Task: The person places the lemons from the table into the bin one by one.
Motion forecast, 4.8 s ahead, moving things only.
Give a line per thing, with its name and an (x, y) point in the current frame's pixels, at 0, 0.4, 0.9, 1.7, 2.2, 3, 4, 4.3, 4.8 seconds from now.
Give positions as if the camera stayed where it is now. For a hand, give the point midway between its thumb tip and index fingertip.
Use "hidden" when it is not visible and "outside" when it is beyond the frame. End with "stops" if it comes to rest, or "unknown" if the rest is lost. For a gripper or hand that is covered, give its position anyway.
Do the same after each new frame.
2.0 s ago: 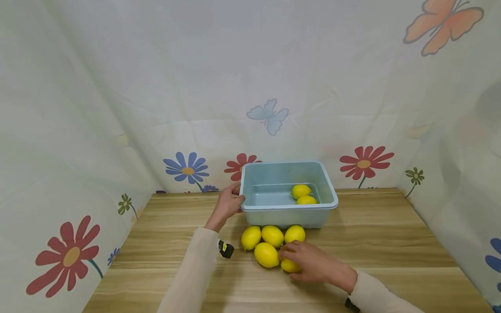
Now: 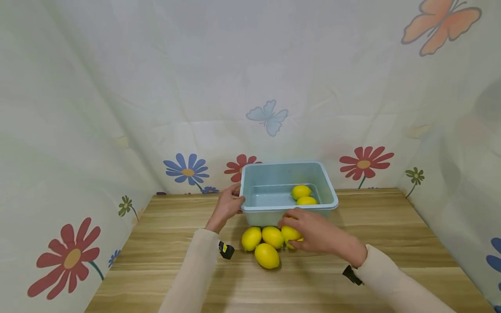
yellow lemon: (291, 232) (287, 217) (283, 198) (284, 177) (284, 171) (282, 174) (269, 206) stops
right hand: (278, 233) (274, 220) (269, 200) (272, 180) (272, 175) (274, 179) (279, 179) (284, 177) (293, 181)

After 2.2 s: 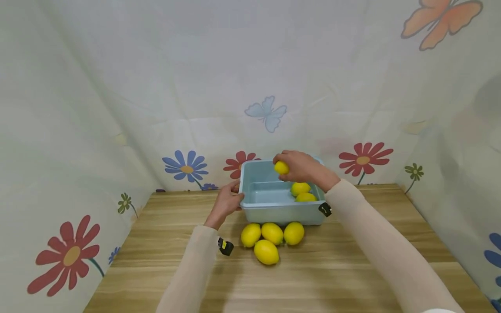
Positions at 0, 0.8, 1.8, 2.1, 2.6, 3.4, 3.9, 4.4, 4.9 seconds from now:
yellow lemon: (283, 167) (281, 170) (268, 203) stops
right hand: (271, 172) (273, 175) (278, 175) (283, 174) (292, 177) (321, 173) (325, 177) (322, 180) (322, 181)

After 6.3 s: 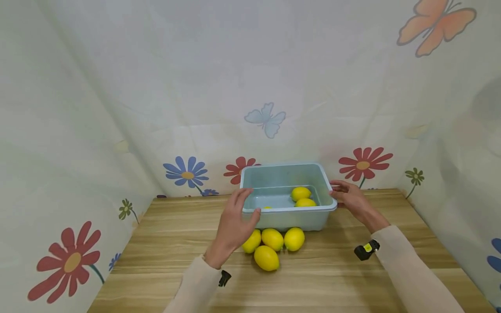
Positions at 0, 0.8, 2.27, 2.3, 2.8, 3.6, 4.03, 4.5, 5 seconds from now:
yellow lemon: (266, 258) (266, 258) (269, 271) (269, 271) (271, 273) (272, 259) (273, 242) (271, 228) (268, 209)
left hand: (252, 199) (272, 242) (274, 272) (273, 273) (273, 275) (276, 262) (274, 243) (275, 228) (270, 209)

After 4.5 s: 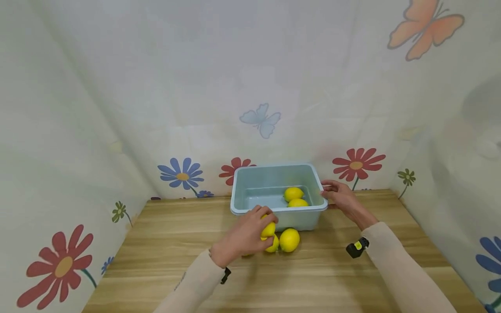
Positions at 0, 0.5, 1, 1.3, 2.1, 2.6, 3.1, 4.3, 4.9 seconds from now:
yellow lemon: (266, 228) (263, 209) (257, 194) (259, 187) (263, 179) (260, 181) (259, 183) (277, 206) (277, 206)
left hand: (270, 228) (265, 209) (258, 196) (260, 191) (263, 184) (262, 183) (261, 184) (263, 181) (263, 187)

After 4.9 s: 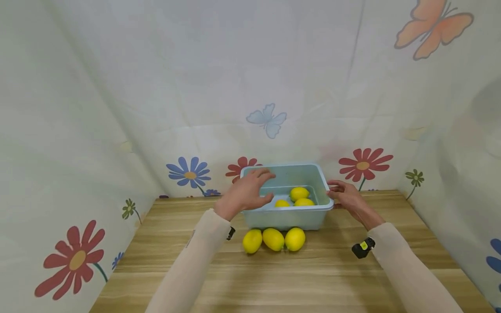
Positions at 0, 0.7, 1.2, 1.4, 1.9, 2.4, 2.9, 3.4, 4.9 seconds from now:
left hand: (269, 186) (262, 203) (256, 220) (256, 227) (256, 236) (256, 241) (257, 241) (255, 248) (261, 249)

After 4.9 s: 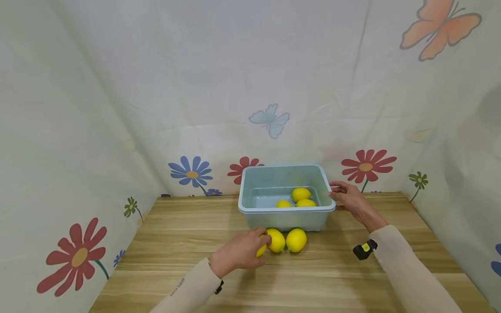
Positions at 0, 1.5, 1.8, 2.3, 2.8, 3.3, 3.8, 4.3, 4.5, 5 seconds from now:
yellow lemon: (258, 248) (256, 208) (256, 194) (257, 184) (262, 177) (260, 173) (260, 179) (261, 191) (264, 202) (264, 202)
left hand: (262, 249) (259, 209) (258, 198) (259, 187) (263, 181) (262, 177) (263, 179) (264, 179) stops

